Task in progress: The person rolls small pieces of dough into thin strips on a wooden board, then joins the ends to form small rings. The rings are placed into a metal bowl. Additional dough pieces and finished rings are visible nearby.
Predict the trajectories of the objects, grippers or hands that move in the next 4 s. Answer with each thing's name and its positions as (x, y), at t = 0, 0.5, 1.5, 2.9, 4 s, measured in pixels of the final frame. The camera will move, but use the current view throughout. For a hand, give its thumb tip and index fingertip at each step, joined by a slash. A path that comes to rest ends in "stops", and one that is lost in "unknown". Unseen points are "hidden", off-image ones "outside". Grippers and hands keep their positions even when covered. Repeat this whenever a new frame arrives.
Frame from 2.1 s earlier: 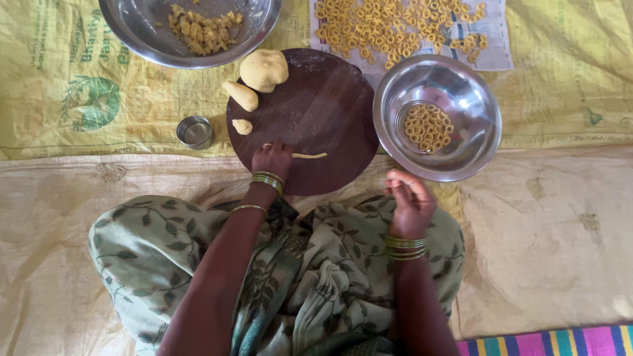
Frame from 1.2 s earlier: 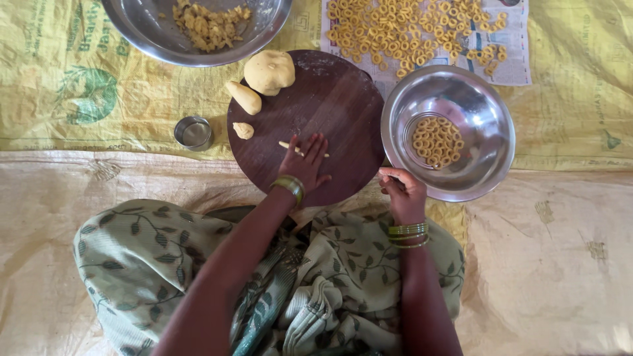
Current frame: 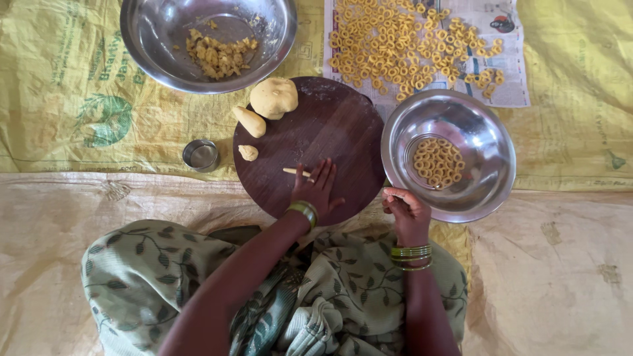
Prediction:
thin dough strip: (308, 175) (307, 192) (301, 175) (301, 176) (309, 189)
left hand: (345, 198)/(334, 165) (336, 237)/(328, 200) (318, 186)/(302, 154) (318, 194)/(308, 158) (302, 202)/(300, 174)
right hand: (389, 196)/(388, 188) (390, 197)/(389, 190) (389, 197)/(387, 190) (338, 192)/(334, 185) (343, 185)/(341, 175)

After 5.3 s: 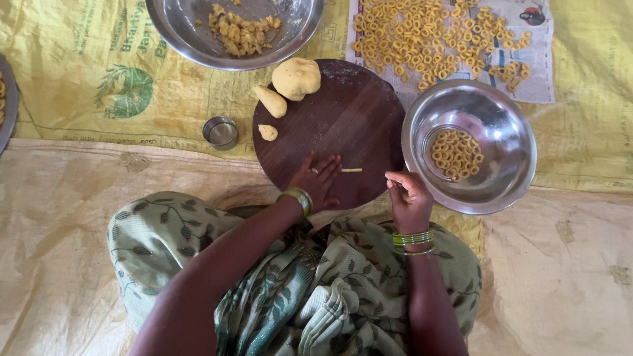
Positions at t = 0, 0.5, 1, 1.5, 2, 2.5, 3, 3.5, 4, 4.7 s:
thin dough strip: (332, 170) (332, 160) (332, 179) (329, 162) (333, 180) (323, 159) (326, 168) (329, 172) (323, 172) (332, 167)
left hand: (340, 202)/(341, 166) (348, 177)/(344, 142) (330, 184)/(323, 147) (335, 181)/(325, 146) (341, 224)/(336, 185) (328, 180)/(320, 144) (331, 196)/(324, 157) (330, 204)/(324, 166) (294, 175)/(286, 149) (327, 194)/(322, 160)
right hand: (388, 180)/(389, 172) (387, 183)/(388, 175) (387, 185)/(388, 177) (385, 185)/(386, 177) (384, 184)/(384, 176) (380, 182)/(380, 175) (377, 184)/(377, 178) (363, 176)/(363, 169) (354, 177)/(356, 167) (389, 199)/(392, 185)

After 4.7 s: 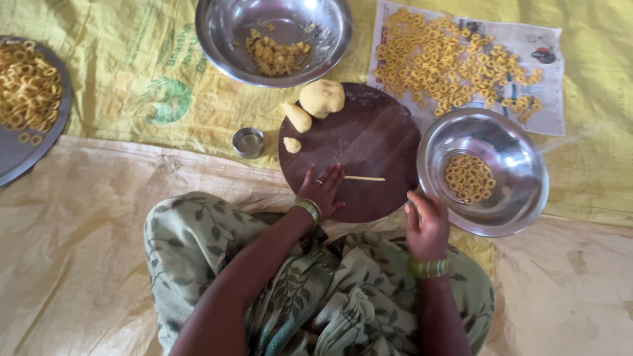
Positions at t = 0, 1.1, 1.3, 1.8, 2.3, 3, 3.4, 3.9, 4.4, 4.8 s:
thin dough strip: (351, 178) (356, 180) (357, 189) (353, 177) (357, 187) (353, 192) (354, 176) (353, 173) (352, 193) (350, 172)
left hand: (345, 203)/(342, 171) (345, 211)/(350, 178) (349, 222)/(349, 189) (340, 190)/(336, 158) (344, 219)/(346, 184) (342, 226)/(341, 191) (339, 200)/(342, 166) (335, 188)/(336, 156) (334, 231)/(333, 196) (333, 184)/(323, 151)
right hand: (407, 207)/(410, 195) (387, 207)/(386, 199) stops

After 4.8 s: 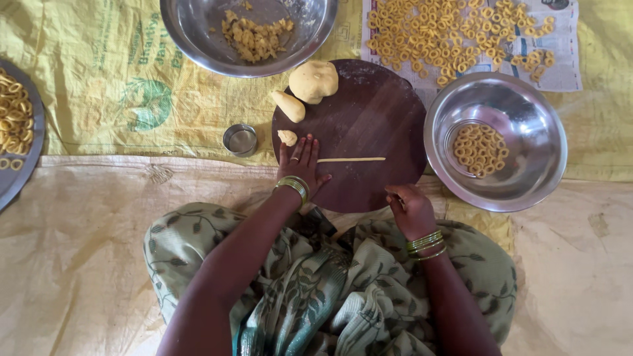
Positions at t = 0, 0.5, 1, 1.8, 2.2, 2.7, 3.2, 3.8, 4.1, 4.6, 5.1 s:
thin dough strip: (347, 159) (352, 171) (350, 180) (350, 174) (346, 160) (346, 174) (343, 165) (339, 155) (340, 173) (340, 162) (342, 166)
left hand: (330, 174)/(316, 139) (335, 197)/(317, 161) (338, 215)/(312, 180) (334, 201)/(315, 166) (314, 183)/(293, 148) (330, 211)/(314, 175) (328, 193)/(307, 163) (322, 183)/(301, 148) (324, 218)/(303, 179) (324, 187)/(309, 153) (328, 191)/(311, 159)

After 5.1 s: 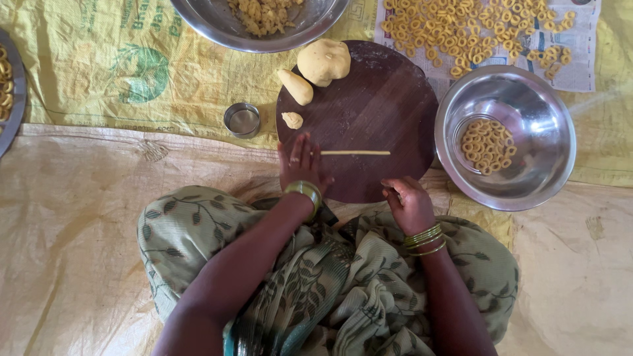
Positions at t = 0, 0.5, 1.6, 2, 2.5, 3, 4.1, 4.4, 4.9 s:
thin dough strip: (349, 152) (350, 158) (352, 156) (351, 153) (346, 146) (344, 138) (345, 145) stops
left hand: (333, 178)/(317, 143) (338, 191)/(318, 156) (342, 194)/(328, 154) (341, 191)/(328, 154) (332, 176)/(318, 138) (317, 173)/(304, 131) (329, 175)/(311, 135) (332, 166)/(318, 128) (335, 170)/(321, 132)

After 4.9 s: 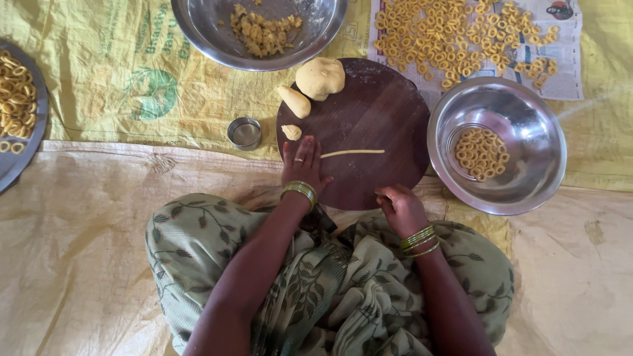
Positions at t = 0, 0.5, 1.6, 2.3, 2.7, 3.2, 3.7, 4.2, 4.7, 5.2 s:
thin dough strip: (343, 152) (342, 154) (342, 151) (345, 154) (349, 168) (345, 162) (343, 156) (345, 156) (347, 162) (350, 167)
left hand: (334, 177)/(320, 142) (330, 175)/(313, 143) (336, 175)/(325, 141) (344, 176)/(337, 142) (348, 205)/(343, 169) (341, 195)/(341, 159) (345, 181)/(342, 146) (349, 182)/(346, 146) (352, 197)/(351, 159) (350, 200)/(351, 163)

